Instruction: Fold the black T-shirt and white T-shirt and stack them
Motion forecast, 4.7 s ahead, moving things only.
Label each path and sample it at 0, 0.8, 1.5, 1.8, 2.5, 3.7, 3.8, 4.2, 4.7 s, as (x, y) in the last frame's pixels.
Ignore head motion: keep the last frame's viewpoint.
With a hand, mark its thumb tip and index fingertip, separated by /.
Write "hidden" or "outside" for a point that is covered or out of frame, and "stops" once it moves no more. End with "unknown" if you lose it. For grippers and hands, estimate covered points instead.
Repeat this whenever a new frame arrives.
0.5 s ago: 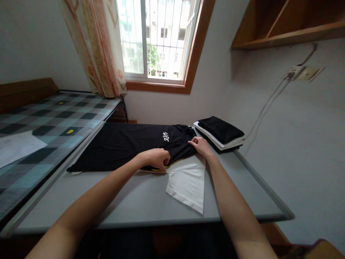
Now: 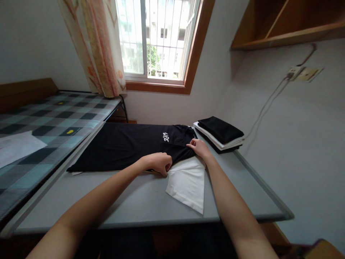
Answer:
left hand: (165, 175)/(166, 173) (177, 168)/(180, 156) (175, 159)/(176, 151) (176, 156)/(176, 152) (177, 162)/(178, 155) (176, 161)/(177, 153) (177, 164)/(177, 153) (175, 159)/(173, 150) (165, 154)/(161, 155)
right hand: (187, 145)/(190, 147) (192, 144)/(196, 149) (189, 149)/(200, 153) (190, 148)/(199, 155) (193, 154)/(196, 155) (191, 150)/(192, 151) (185, 143)/(184, 145) (175, 146)/(174, 147) (175, 145)/(175, 146)

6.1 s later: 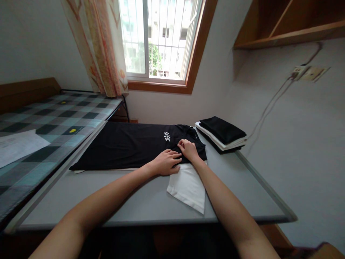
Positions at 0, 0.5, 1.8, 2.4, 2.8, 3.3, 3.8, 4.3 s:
black T-shirt with yellow and white print: (143, 145) (144, 145) (143, 145) (144, 143) (145, 141) (146, 139) stops
left hand: (180, 168)/(184, 163) (179, 166)/(182, 155) (142, 169)/(143, 168) (128, 166)/(130, 165) (102, 153)/(104, 151) (101, 144)/(97, 143) unknown
right hand: (179, 145)/(179, 146) (177, 145)/(176, 143) (173, 170)/(171, 166) (170, 153)/(171, 154) (170, 148)/(171, 148) (170, 146)/(171, 148) (171, 143)/(171, 145) (168, 137)/(170, 138)

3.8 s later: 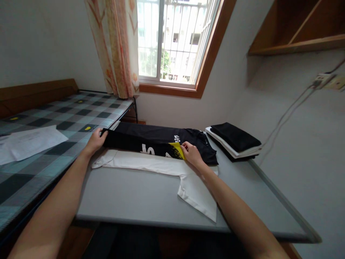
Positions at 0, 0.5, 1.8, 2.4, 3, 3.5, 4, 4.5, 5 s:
right hand: (181, 146)/(180, 149) (178, 141)/(179, 142) (208, 162)/(212, 165) (208, 161)/(210, 164) (207, 149)/(207, 154) (204, 150)/(204, 153) (189, 145)/(190, 146) (172, 140)/(174, 141) (173, 140)/(175, 141)

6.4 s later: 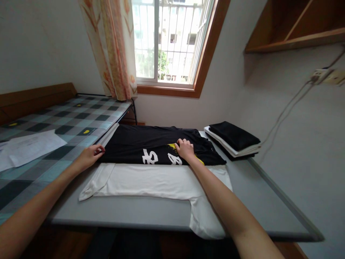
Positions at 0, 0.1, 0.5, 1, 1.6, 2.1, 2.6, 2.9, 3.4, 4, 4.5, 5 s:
black T-shirt with yellow and white print: (155, 146) (155, 146) (154, 145) (157, 149) (150, 141) (151, 141) (150, 141) (150, 141) (150, 142) (150, 142) (150, 142) (158, 150)
left hand: (105, 153)/(104, 153) (105, 154)/(105, 153) (133, 146)/(133, 144) (163, 143)/(157, 148) (170, 144)/(168, 143) (180, 148)/(178, 145) (181, 144)/(178, 142) (178, 145)/(175, 144) (177, 146)/(174, 143) (177, 146)/(174, 144) (178, 146)/(174, 144) (169, 145)/(164, 145)
right hand: (175, 144)/(178, 144) (175, 144)/(177, 143) (199, 145)/(198, 146) (210, 150)/(209, 152) (209, 150)/(209, 153) (210, 151)/(210, 152) (212, 149)/(211, 150) (209, 149)/(209, 152) (211, 149)/(212, 152) (213, 149)/(214, 152) (203, 146)/(201, 147) (190, 154)/(188, 147)

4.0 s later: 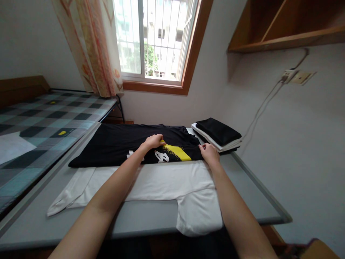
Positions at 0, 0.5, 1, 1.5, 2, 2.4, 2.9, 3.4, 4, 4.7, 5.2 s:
black T-shirt with yellow and white print: (137, 141) (137, 142) (145, 149) (141, 145) (142, 145) (142, 145) (143, 144) (143, 145) (142, 148) stops
white T-shirt: (148, 181) (148, 181) (148, 181) (148, 181) (148, 181) (148, 181) (148, 181) (148, 181) (147, 189) (146, 192) (146, 192)
left hand: (165, 144)/(162, 142) (165, 144)/(162, 142) (156, 143)/(151, 143) (130, 146)/(122, 147) (109, 145)/(98, 147) (105, 145)/(99, 147) (134, 152)/(138, 145) (136, 153)/(137, 142) (133, 159)/(134, 146) (127, 152)/(127, 145) (128, 154)/(128, 145)
right hand: (199, 145)/(201, 148) (190, 143)/(189, 144) (178, 151)/(176, 145) (178, 151)/(176, 145) (178, 151)/(176, 145) (178, 151)/(177, 144) (171, 155)/(171, 145) (178, 151)/(180, 143) unknown

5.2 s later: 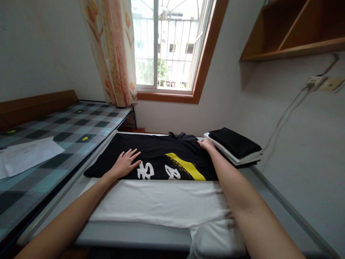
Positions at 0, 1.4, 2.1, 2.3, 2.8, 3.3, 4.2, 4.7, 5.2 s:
white T-shirt: (158, 203) (158, 203) (158, 203) (158, 203) (158, 203) (154, 216) stops
left hand: (141, 161)/(141, 152) (140, 162)/(140, 153) (138, 159)/(137, 151) (135, 156)/(132, 148) (147, 146)/(145, 141) (144, 150)/(142, 144) unknown
right hand: (197, 141)/(199, 141) (187, 145)/(194, 142) (190, 146)/(192, 142) (188, 146)/(192, 142) (188, 147)/(192, 142) (189, 151)/(192, 145) (183, 136)/(183, 135) (178, 134)/(180, 133) (179, 131)/(182, 127)

